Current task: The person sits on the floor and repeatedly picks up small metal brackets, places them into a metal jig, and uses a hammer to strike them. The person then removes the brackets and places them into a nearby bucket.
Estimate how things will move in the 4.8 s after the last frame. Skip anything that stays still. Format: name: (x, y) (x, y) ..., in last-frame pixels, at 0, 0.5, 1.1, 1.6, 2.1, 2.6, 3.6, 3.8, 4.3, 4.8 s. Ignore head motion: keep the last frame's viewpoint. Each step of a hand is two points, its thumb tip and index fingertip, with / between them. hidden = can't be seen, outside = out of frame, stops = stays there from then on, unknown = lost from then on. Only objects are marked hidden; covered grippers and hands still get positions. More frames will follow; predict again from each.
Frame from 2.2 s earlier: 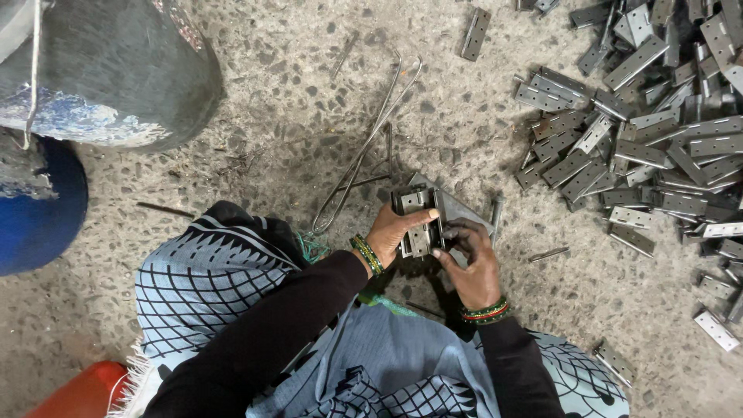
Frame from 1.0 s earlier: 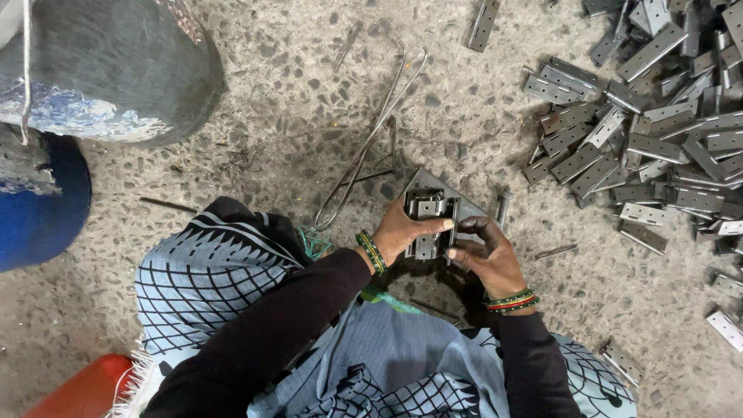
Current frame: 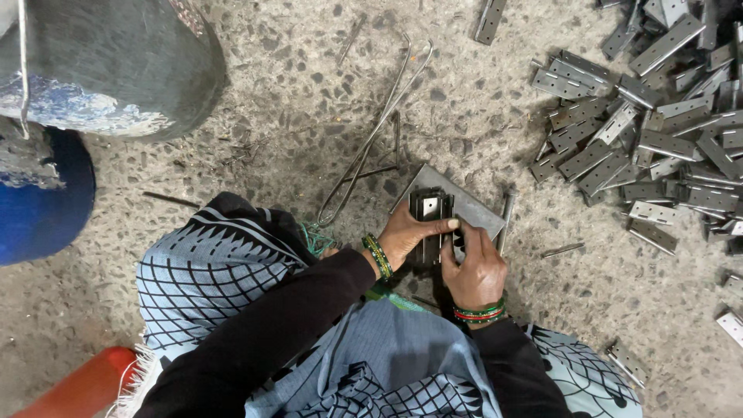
stack of metal hinges: (428, 224) (426, 223) (432, 216) (468, 231) (469, 228) (471, 229) (475, 231) (474, 220) (340, 111) hidden
long steel bolt hammer: (506, 223) (506, 223) (506, 223) (509, 238) outside (657, 377) (515, 238) (516, 230) (501, 238) (501, 238)
dark metal hinge: (449, 232) (452, 222) (512, 227) (524, 231) (524, 231) (524, 231) (524, 231) (524, 231) (524, 231) (529, 242)
left hand: (453, 226)/(444, 207) (449, 226)/(444, 213) (458, 224)/(449, 200) (477, 259)/(484, 221) (474, 257)/(483, 220) (476, 256)/(487, 219) (478, 253)/(490, 219) (482, 244)/(485, 203) (319, 116)/(307, 70) outside
right hand: (453, 237)/(464, 220) (455, 235)/(460, 222) (524, 233)/(535, 226) (501, 249)/(514, 246) (579, 314)/(555, 297) (567, 332)/(546, 307) (514, 276)/(506, 288) (527, 268)/(513, 281) (515, 256)/(528, 251) (527, 239)/(542, 236)

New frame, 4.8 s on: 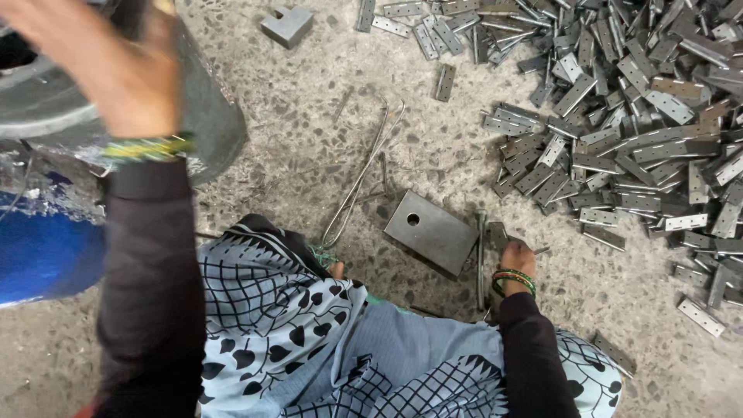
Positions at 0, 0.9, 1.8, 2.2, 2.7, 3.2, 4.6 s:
long steel bolt hammer: (481, 260) (481, 260) (481, 260) (480, 239) (494, 199) (533, 179) (489, 203)
dark metal hinge: (498, 238) (441, 211) (444, 170) (448, 195) (448, 193) (442, 198) (442, 189)
left hand: (219, 25)/outside (438, 217)/(433, 216) (433, 175)/(439, 164) (434, 194)/(445, 185) (431, 190)/(439, 180) (427, 194)/(435, 181) (428, 194)/(435, 173)
right hand: (497, 238)/(510, 237) (442, 226)/(441, 223) (468, 240)/(485, 236) (481, 233)/(478, 236) (478, 223)/(467, 225) (506, 218)/(499, 211) (484, 222)/(476, 227)

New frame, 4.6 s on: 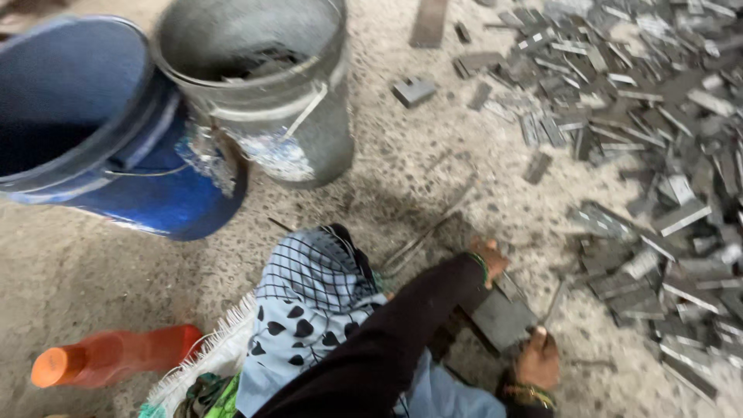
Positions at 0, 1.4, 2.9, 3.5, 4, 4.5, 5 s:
long steel bolt hammer: (551, 313) (516, 322) (511, 321) (559, 375) (537, 348) stops
dark metal hinge: (506, 282) (480, 299) (483, 302) (464, 185) hidden hidden hidden
left hand: (491, 282)/(504, 266) (464, 304)/(462, 274) (483, 307)/(486, 294) (456, 203)/(453, 189) (335, 44)/(346, 41) (427, 166)/(429, 161) (462, 287)/(460, 284)
right hand: (541, 329)/(531, 333) (517, 342)/(525, 346) (515, 344)/(513, 348) (559, 378)/(571, 375) unknown

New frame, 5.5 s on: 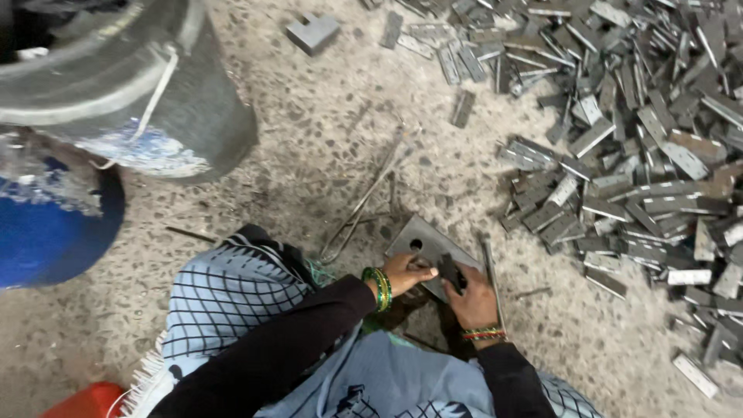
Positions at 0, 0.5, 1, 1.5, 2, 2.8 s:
steel hinge with holes: (450, 273) (428, 256) (425, 255) (429, 258) (414, 260) (408, 256)
left hand: (432, 272)/(426, 271) (436, 259)/(432, 254) (426, 261)/(426, 254) (435, 253)/(437, 247) (431, 246)/(428, 248) (428, 246)/(426, 248)
right hand: (444, 281)/(456, 260) (435, 274)/(437, 258) (434, 272)/(438, 263) (445, 269)/(442, 263) (536, 226)/(576, 220) (469, 265)/(464, 262)

